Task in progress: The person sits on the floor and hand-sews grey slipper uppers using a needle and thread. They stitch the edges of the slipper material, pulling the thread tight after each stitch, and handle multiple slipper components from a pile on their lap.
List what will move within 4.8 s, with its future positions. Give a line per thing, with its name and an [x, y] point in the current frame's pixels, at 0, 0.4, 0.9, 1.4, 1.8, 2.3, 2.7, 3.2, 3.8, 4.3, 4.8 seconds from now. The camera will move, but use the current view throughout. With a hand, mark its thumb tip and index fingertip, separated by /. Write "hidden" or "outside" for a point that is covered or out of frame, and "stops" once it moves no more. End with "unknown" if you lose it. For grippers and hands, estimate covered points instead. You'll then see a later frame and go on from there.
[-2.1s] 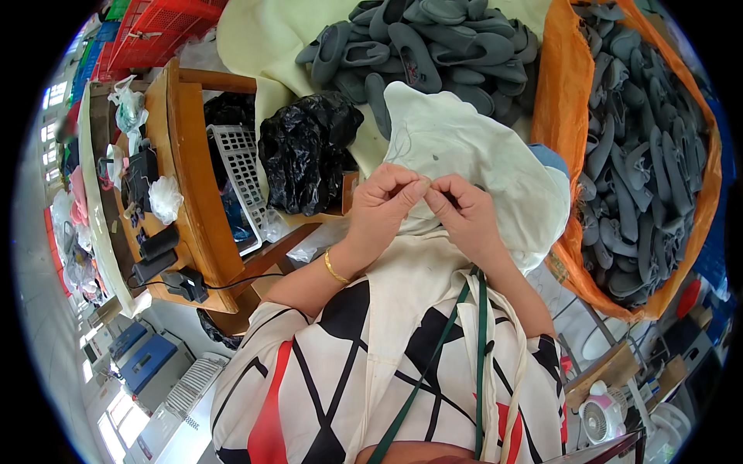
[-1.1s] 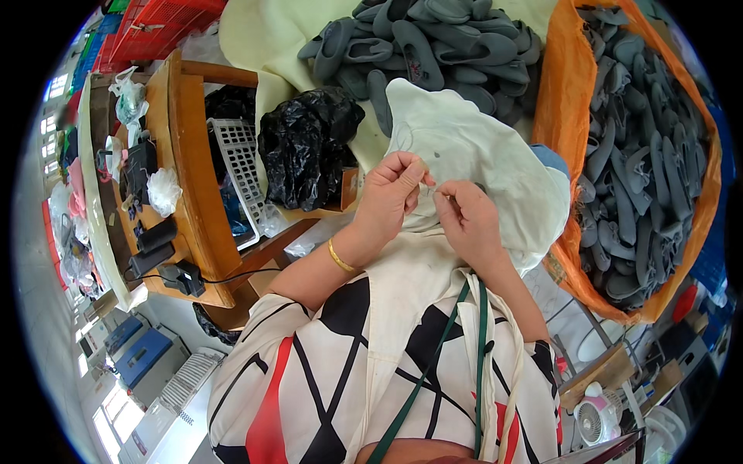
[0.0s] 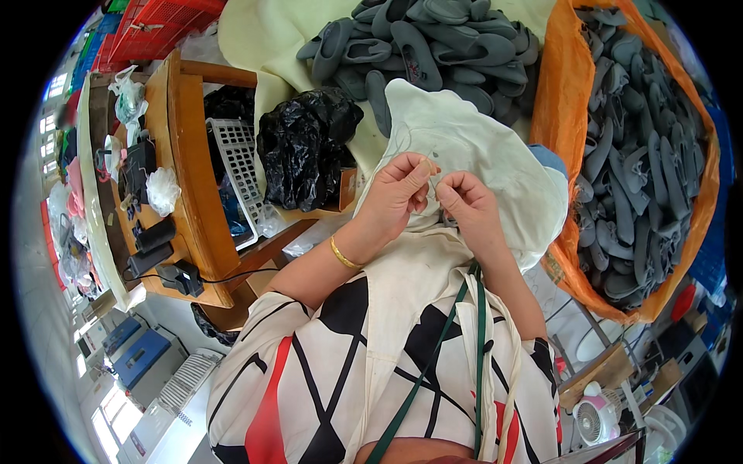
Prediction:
sewing needle with grey thread: [435, 182] [439, 184] [440, 178] [448, 178] [449, 180] [448, 179] [447, 180] [387, 185] [463, 170] [466, 126] [433, 121]
left hand: [422, 164]/[429, 171] [425, 163]/[431, 170] [426, 161]/[432, 169] [439, 165]/[441, 174] [444, 168]/[447, 184] [440, 163]/[442, 176] [438, 175]/[439, 173] [358, 129]/[366, 132] [402, 148]/[408, 148] [456, 135]/[463, 133] [413, 123]/[419, 124]
right hand: [441, 188]/[440, 190] [443, 187]/[444, 191] [452, 182]/[444, 188] [450, 182]/[450, 189] [453, 182]/[447, 192] [462, 180]/[453, 183] [447, 190]/[450, 192] [415, 253]/[418, 248] [530, 199]/[529, 187] [443, 144]/[434, 121] [435, 139]/[430, 135]

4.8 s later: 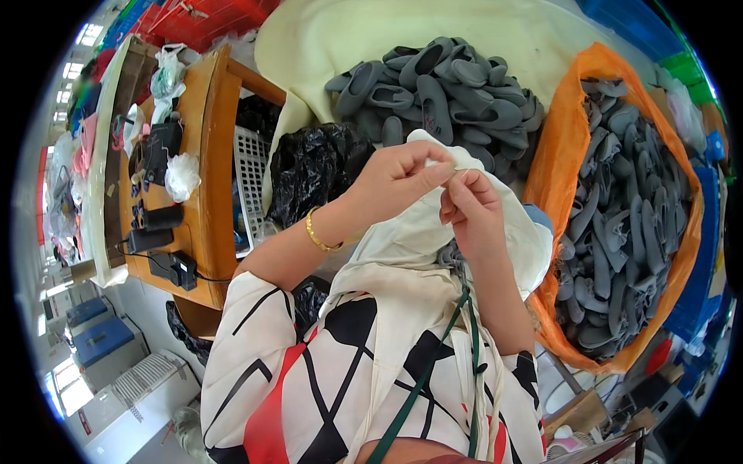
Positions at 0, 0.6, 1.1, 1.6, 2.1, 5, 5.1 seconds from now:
sewing needle with grey thread: [457, 171] [335, 193] [361, 156] [472, 202] [471, 139] [505, 237] [505, 240]
left hand: [443, 169]/[445, 171] [278, 184]/[279, 188] [279, 167]/[281, 169] [392, 188]/[390, 194] [348, 132]/[353, 149] [427, 192]/[420, 200] [426, 195]/[419, 202]
right hand: [456, 185]/[452, 182] [411, 195]/[411, 197] [664, 192]/[655, 184] [681, 276]/[673, 261] [716, 220]/[714, 217] unknown

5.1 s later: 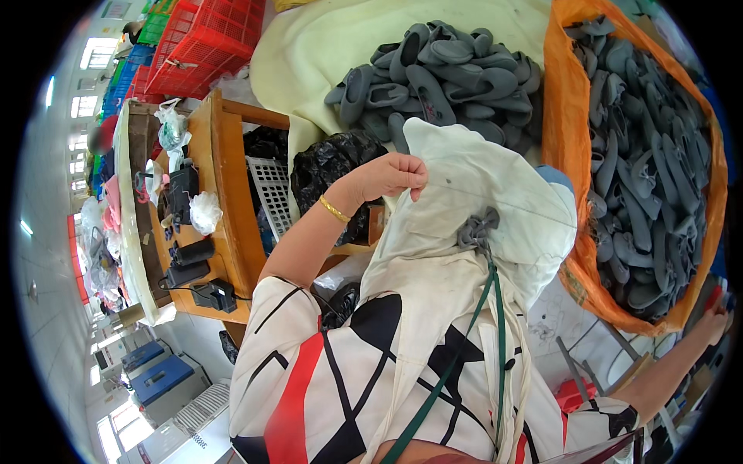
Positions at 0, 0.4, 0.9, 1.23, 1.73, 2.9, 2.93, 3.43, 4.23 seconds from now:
sewing needle with grey thread: [517, 206] [508, 214] [459, 209] [465, 198] [470, 194] [457, 183] [457, 183] [455, 192] [465, 205]
metal thread snips: [483, 249] [483, 249] [483, 249] [483, 249] [483, 249] [473, 214] [473, 212] [455, 203] [451, 242]
left hand: [426, 179]/[421, 187] [446, 200]/[442, 206] [442, 211]/[440, 215] [419, 196]/[421, 188] [453, 202]/[452, 197] [448, 176]/[448, 177] [448, 176]/[448, 177] [449, 179]/[449, 182] [456, 207]/[453, 209]

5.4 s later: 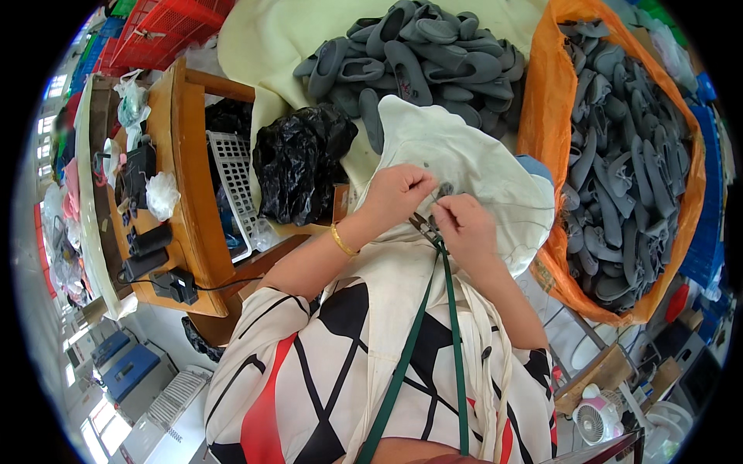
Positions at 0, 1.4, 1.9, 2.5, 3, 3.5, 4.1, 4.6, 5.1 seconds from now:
sewing needle with grey thread: [437, 195] [441, 192] [444, 189] [554, 286] [537, 267] [533, 242] [499, 206] [470, 218] [462, 226]
grey fabric bow: [442, 215] [442, 215] [442, 215] [442, 215] [442, 215] [461, 201] [456, 213] [450, 221] [451, 227]
left hand: [433, 183]/[430, 190] [413, 188]/[403, 179] [292, 146]/[285, 143] [324, 184]/[316, 185] [427, 181]/[436, 176] [453, 195]/[454, 190] [452, 212]/[455, 205] [441, 220]/[449, 210] [440, 226]/[452, 215]
right hand: [440, 208]/[441, 206] [468, 198]/[470, 197] [639, 272]/[636, 275] [668, 328]/[673, 330] [683, 308]/[681, 313] [661, 283]/[663, 276] [468, 217]/[469, 209] [479, 226]/[475, 220] [471, 234]/[465, 226]

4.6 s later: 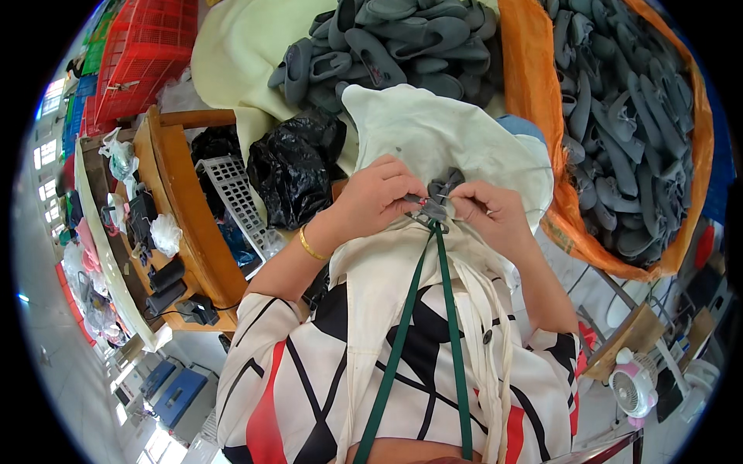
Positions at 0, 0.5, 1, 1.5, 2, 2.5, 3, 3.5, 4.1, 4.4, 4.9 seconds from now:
sewing needle with grey thread: [448, 198] [440, 208] [435, 211] [434, 212] [431, 217] [436, 215] [437, 214] [427, 208] [500, 188] [504, 176] [494, 150]
grey fabric bow: [427, 205] [428, 212] [426, 214] [424, 215] [425, 220] [428, 217] [428, 215] [418, 203] [352, 139] [391, 144] [483, 152]
left hand: [416, 207]/[421, 195] [416, 213]/[423, 200] [417, 215]/[421, 205] [417, 218]/[419, 209] [419, 224]/[423, 215] [422, 226]/[425, 216] [424, 225]/[426, 215] [423, 210]/[423, 201] [348, 148]/[346, 143] [393, 152]/[392, 145] [418, 139]/[422, 136]
right hand: [459, 204]/[454, 198] [451, 215]/[443, 208] [445, 217]/[437, 210] [441, 220]/[433, 215] [435, 223]/[432, 212] [436, 223]/[431, 199] [437, 222]/[432, 200] [422, 220]/[425, 219] [692, 289]/[687, 292] [672, 261]/[669, 256] [501, 156]/[500, 150]

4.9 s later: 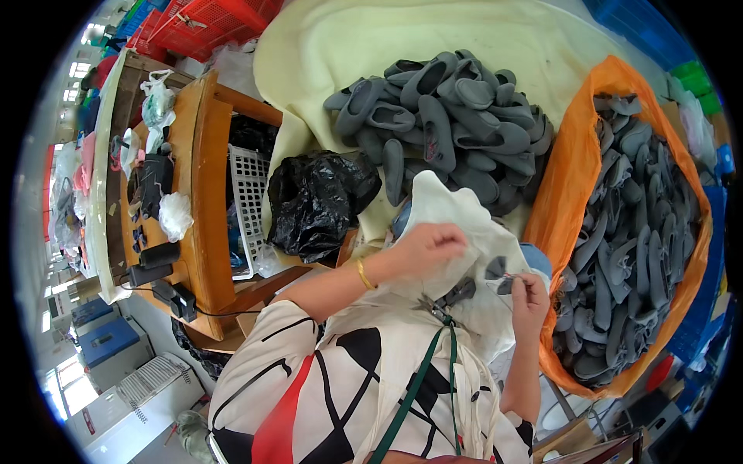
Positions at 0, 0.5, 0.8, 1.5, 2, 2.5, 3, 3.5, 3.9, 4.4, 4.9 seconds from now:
sewing needle with grey thread: [511, 277] [531, 275] [529, 270] [528, 266] [481, 267] [435, 287] [445, 279] [444, 280] [444, 279] [443, 279] [440, 270]
grey fabric bow: [502, 275] [522, 269] [518, 264] [521, 258] [469, 261] [424, 283] [424, 278] [424, 280] stops
grey slipper: [394, 169] [393, 167] [389, 168] [424, 269] [425, 269] [426, 267] [422, 267] [422, 269] [422, 271] [421, 271] [414, 273]
left hand: [457, 248]/[460, 246] [403, 183]/[385, 178] [390, 171]/[381, 167] [414, 257]/[422, 244] [428, 292]/[432, 281] [430, 265]/[433, 260] [431, 261]/[430, 260] [434, 267]/[431, 263] [435, 268]/[433, 264] [435, 267]/[432, 265] [435, 274]/[438, 271]
right hand: [514, 284]/[516, 279] [532, 278]/[531, 275] [529, 275]/[531, 271] [532, 269]/[529, 267] [485, 272]/[481, 266] [440, 294]/[441, 286] [448, 286]/[448, 279] [448, 286]/[447, 281] [448, 285]/[447, 281] [448, 284]/[449, 279] [446, 271]/[451, 266]

